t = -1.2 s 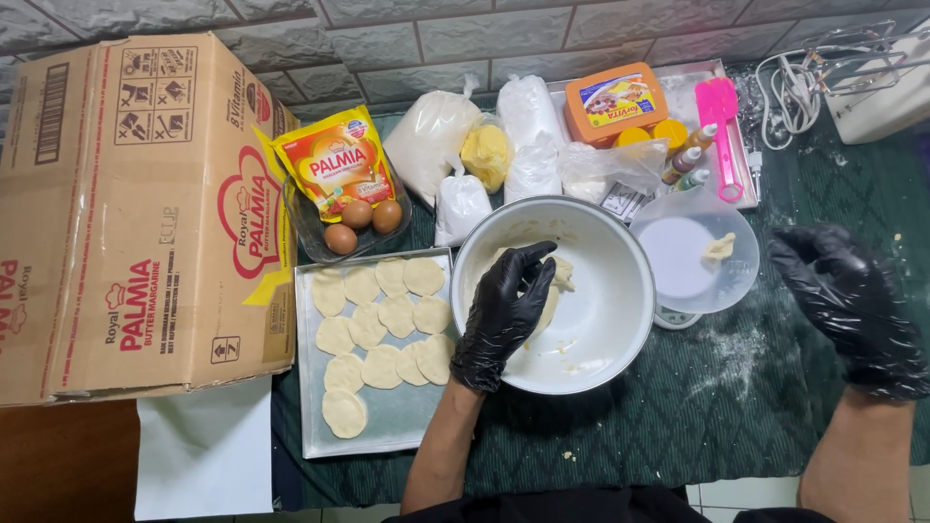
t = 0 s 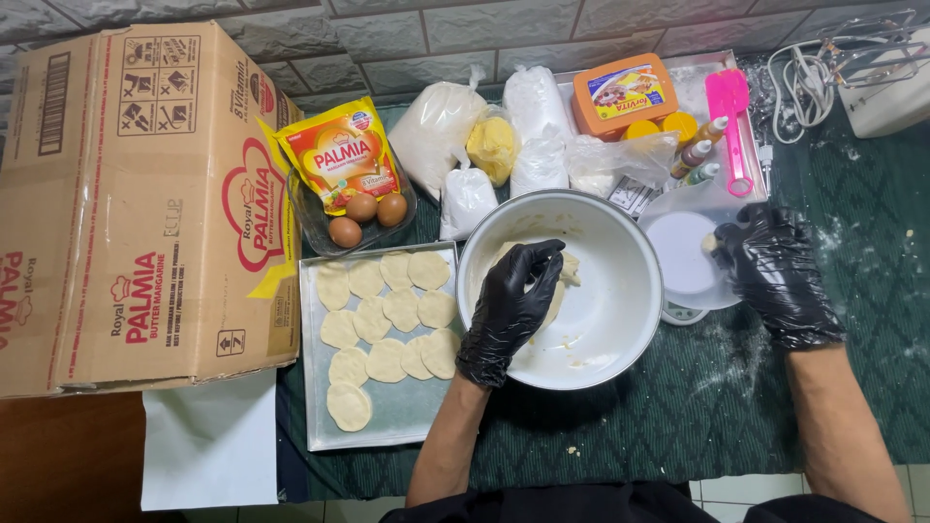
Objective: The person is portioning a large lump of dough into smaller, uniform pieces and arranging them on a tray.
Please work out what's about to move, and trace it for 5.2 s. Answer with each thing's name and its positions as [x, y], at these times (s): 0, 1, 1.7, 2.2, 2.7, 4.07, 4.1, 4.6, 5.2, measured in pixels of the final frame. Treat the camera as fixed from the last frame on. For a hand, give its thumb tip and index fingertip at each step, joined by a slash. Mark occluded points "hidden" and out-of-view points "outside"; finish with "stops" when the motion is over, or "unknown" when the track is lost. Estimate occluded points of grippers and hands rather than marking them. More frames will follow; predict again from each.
small piece of dough: [711, 244] hidden hidden [601, 340] [588, 319] [618, 339] [612, 340] [567, 316] [571, 319]
left hand: [553, 264]/[556, 246] [568, 289]/[579, 229] [608, 292]/[572, 219] [568, 331]/[547, 195] [576, 245]/[536, 164] [650, 381]/[675, 220] [632, 380]/[648, 209] [554, 268]/[522, 154] [513, 263]/[509, 192]
right hand: [714, 246]/[723, 236] [585, 286]/[583, 222] [570, 284]/[612, 194] [673, 293]/[667, 176] [607, 269]/[631, 194] [723, 286]/[680, 158] [716, 292]/[670, 162] [577, 307]/[583, 244] [550, 273]/[571, 242]

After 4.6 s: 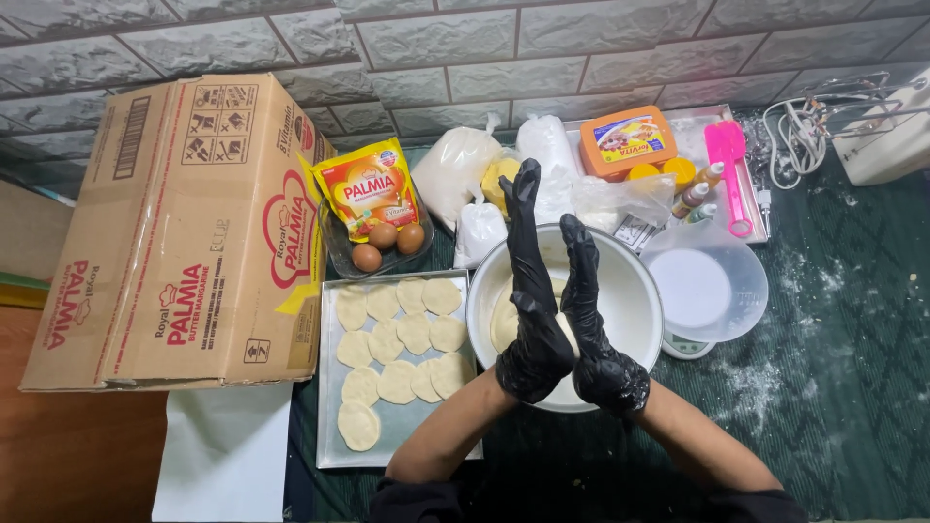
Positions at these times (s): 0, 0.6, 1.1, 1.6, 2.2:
small piece of dough: [567, 334] [574, 343] [576, 340] [579, 335] [608, 290]
left hand: [543, 268]/[521, 180] [516, 279]/[513, 215] [576, 262]/[545, 189] [540, 245]/[514, 177] [566, 266]/[571, 294]
right hand: [581, 333]/[587, 274] [558, 304]/[578, 274] [564, 297]/[571, 261] [603, 335]/[596, 237] [617, 278]/[623, 270]

